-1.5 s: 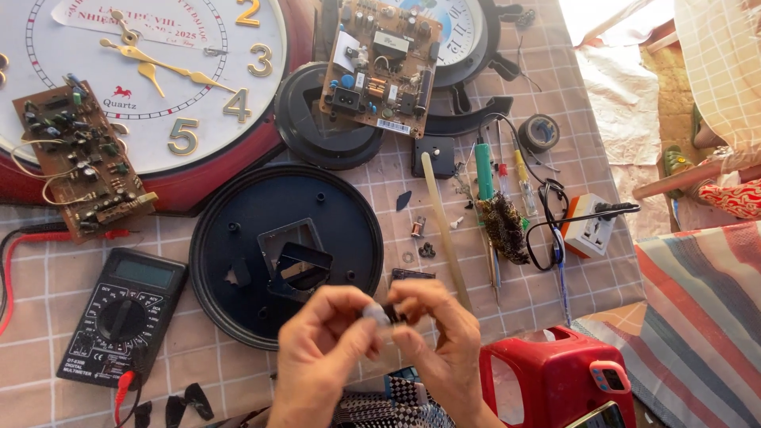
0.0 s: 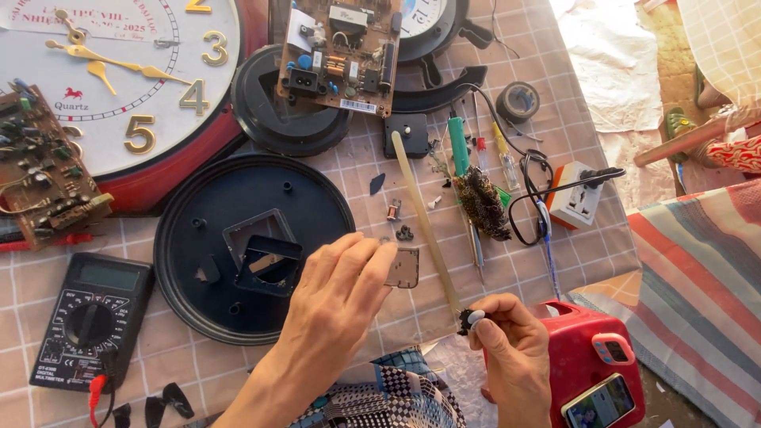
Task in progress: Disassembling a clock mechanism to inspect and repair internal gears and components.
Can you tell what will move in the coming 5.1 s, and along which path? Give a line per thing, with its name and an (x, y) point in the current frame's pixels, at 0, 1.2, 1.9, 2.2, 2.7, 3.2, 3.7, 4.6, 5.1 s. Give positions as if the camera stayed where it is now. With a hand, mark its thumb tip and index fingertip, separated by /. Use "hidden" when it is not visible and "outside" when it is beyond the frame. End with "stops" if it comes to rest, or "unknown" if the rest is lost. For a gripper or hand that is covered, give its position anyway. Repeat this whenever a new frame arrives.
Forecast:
white gear assembly on small black plate: (471, 320) (428, 290) (424, 294) (430, 283) (424, 286) (419, 285) (412, 279) (395, 279) (405, 277)
smoky translucent plastic cover: (401, 266) (375, 283) (371, 268) (364, 268) (364, 269) (359, 271) (162, 269) (246, 290) (251, 287)
left hand: (384, 282)/(393, 246) (375, 307)/(367, 258) (350, 267)/(365, 291) (341, 269)/(364, 265) (333, 271)/(358, 250) (338, 275)/(355, 249) (122, 275)/(144, 266) (214, 298)/(216, 287) (221, 277)/(231, 266)
right hand: (482, 321)/(477, 311) (434, 291)/(433, 287) (432, 294)/(429, 288) (439, 285)/(438, 278) (433, 286)/(431, 279) (431, 285)/(429, 274) (420, 279)/(417, 272) (402, 279)/(398, 273) (411, 280)/(407, 271)

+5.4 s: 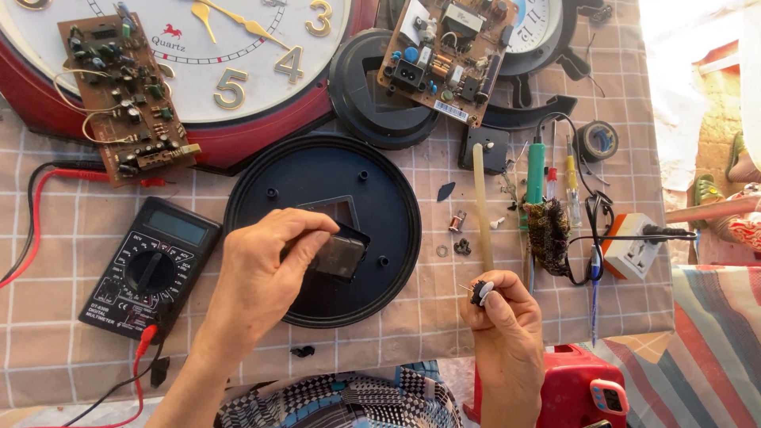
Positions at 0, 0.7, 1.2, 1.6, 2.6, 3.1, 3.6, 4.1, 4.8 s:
white gear assembly on small black plate: (482, 292) (479, 292) (483, 293) (498, 295) (535, 288) (511, 276) (506, 275) (514, 277) (529, 280)
smoky translucent plastic cover: (337, 254) (339, 254) (342, 253) (371, 262) (453, 275) stops
black square clock movement housing: (345, 246) (345, 246) (345, 246) (345, 246) (345, 246) (345, 246) (326, 210) (345, 230) (343, 229)
left hand: (325, 235)/(336, 231) (329, 228)/(339, 220) (330, 228)/(338, 222) (358, 238)/(363, 231) (354, 254)/(352, 212) (332, 277)/(339, 207) (315, 230)/(317, 206) (314, 254)/(344, 237) (446, 285)/(472, 269)
right hand: (489, 296)/(484, 286) (488, 296)/(483, 286) (492, 297)/(487, 286) (506, 297)/(501, 289) (541, 293)/(541, 284) (518, 281)/(519, 272) (512, 281)/(513, 271) (521, 282)/(521, 274) (536, 285)/(539, 278)

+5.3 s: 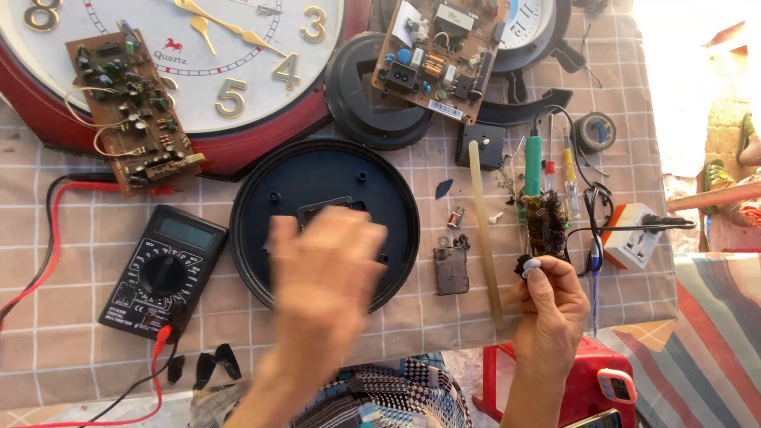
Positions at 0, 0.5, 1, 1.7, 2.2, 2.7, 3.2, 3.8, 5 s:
white gear assembly on small black plate: (527, 266) (525, 252) (508, 270) (455, 259) (442, 254) (445, 267) (449, 277) (392, 290) (368, 280)
black square clock movement housing: (343, 228) (343, 228) (343, 228) (343, 228) (343, 228) (378, 276) (368, 304) (384, 297) (380, 296)
left hand: (376, 265)/(376, 232) (269, 241)/(267, 219) (289, 257)/(280, 223) (332, 263)/(312, 193) (343, 264)/(325, 198) (348, 304)/(375, 230) (322, 292)/(386, 246) (347, 275)/(394, 251) (359, 284)/(388, 255)
right hand: (532, 270)/(536, 263) (532, 259)/(537, 250) (515, 274)/(512, 265) (462, 262)/(463, 252) (449, 259)/(448, 247) (455, 271)/(451, 258) (458, 277)/(452, 261) (403, 280)/(401, 273) (381, 271)/(380, 264)

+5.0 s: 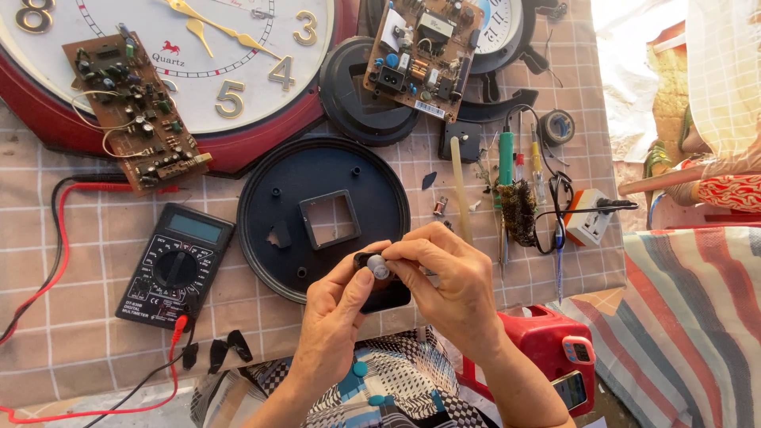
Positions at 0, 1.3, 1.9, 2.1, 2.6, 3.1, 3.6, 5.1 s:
white gear assembly on small black plate: (377, 266) (381, 279) (365, 266) (343, 256) (293, 244) (341, 249) (355, 250) (386, 256)
black square clock movement housing: (383, 281) (385, 292) (371, 276) (348, 265) (304, 254) (350, 260) (361, 263) (392, 269)
small copper coil: (440, 206) (440, 206) (440, 206) (440, 206) (440, 206) (443, 207) (447, 218) (428, 250)
left hand: (369, 270)/(389, 245) (370, 272)/(397, 261) (372, 264)/(377, 263) (349, 254)/(349, 253) (302, 245)/(304, 246) (348, 251)/(356, 244) (335, 247)/(366, 238) (370, 255)/(393, 237)
right hand: (387, 258)/(387, 252) (391, 269)/(392, 250) (473, 234)/(469, 225) (484, 242)/(480, 236) (465, 217)/(472, 206) (442, 211)/(446, 199) (450, 212)/(450, 200) (439, 251)/(440, 242)

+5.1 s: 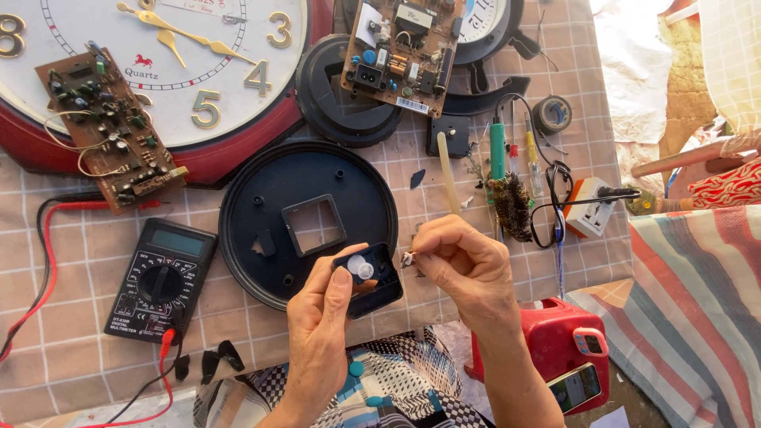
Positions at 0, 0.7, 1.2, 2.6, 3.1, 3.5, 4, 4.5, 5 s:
black square clock movement housing: (369, 279) (363, 273) (374, 273) stops
small copper coil: (408, 258) (402, 253) (402, 253) (385, 245) (389, 245) (390, 247) (412, 243) (382, 248) (382, 248)
left hand: (342, 268)/(369, 247) (340, 269)/(353, 245) (354, 273)/(357, 248) (374, 283)/(362, 258) stops
right hand: (417, 259)/(416, 250) (410, 266)/(414, 252) (414, 258)/(419, 245) (395, 247)/(396, 236) (400, 246)/(401, 246) (393, 254)/(403, 241) (416, 249)/(422, 237) (390, 255)/(389, 251) (387, 252)/(390, 244)

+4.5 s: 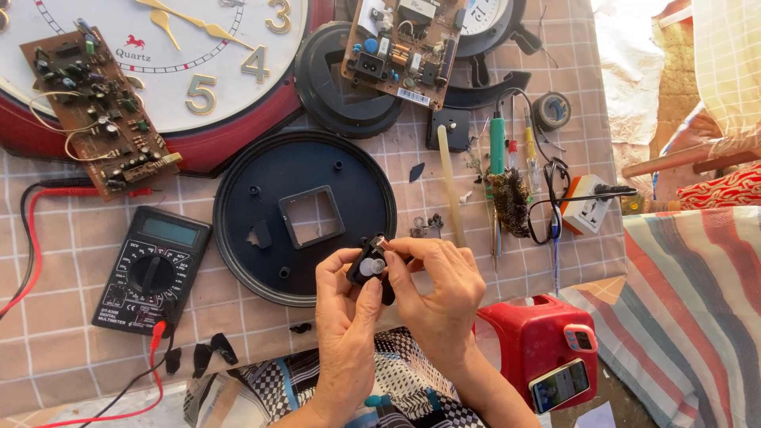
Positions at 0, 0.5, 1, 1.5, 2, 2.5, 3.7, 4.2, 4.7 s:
white gear assembly on small black plate: (371, 266) (369, 266) (372, 268) (372, 270) (379, 280) (381, 285) (383, 279) (363, 293) (373, 276)
black square clock movement housing: (377, 270) (378, 269) (380, 272) (380, 271) (386, 284) (388, 291) (387, 288) (367, 301) (376, 288)
small copper coil: (382, 244) (381, 244) (378, 248) (382, 247) (397, 265) (400, 276) hidden hidden hidden
left hand: (374, 280)/(362, 254) (373, 280)/(360, 254) (375, 281)/(364, 255) (377, 284)/(360, 254) (377, 283)/(375, 261) (379, 282)/(383, 266) (382, 285)/(377, 251) (363, 292)/(365, 268) (358, 275)/(355, 236)
right hand: (390, 251)/(390, 247) (387, 248)/(390, 240) (387, 251)/(388, 241) (408, 244)/(410, 237) (406, 259)/(398, 252) (402, 264)/(407, 278) (400, 269)/(405, 282) (379, 289)/(388, 302) (387, 278)/(393, 296)

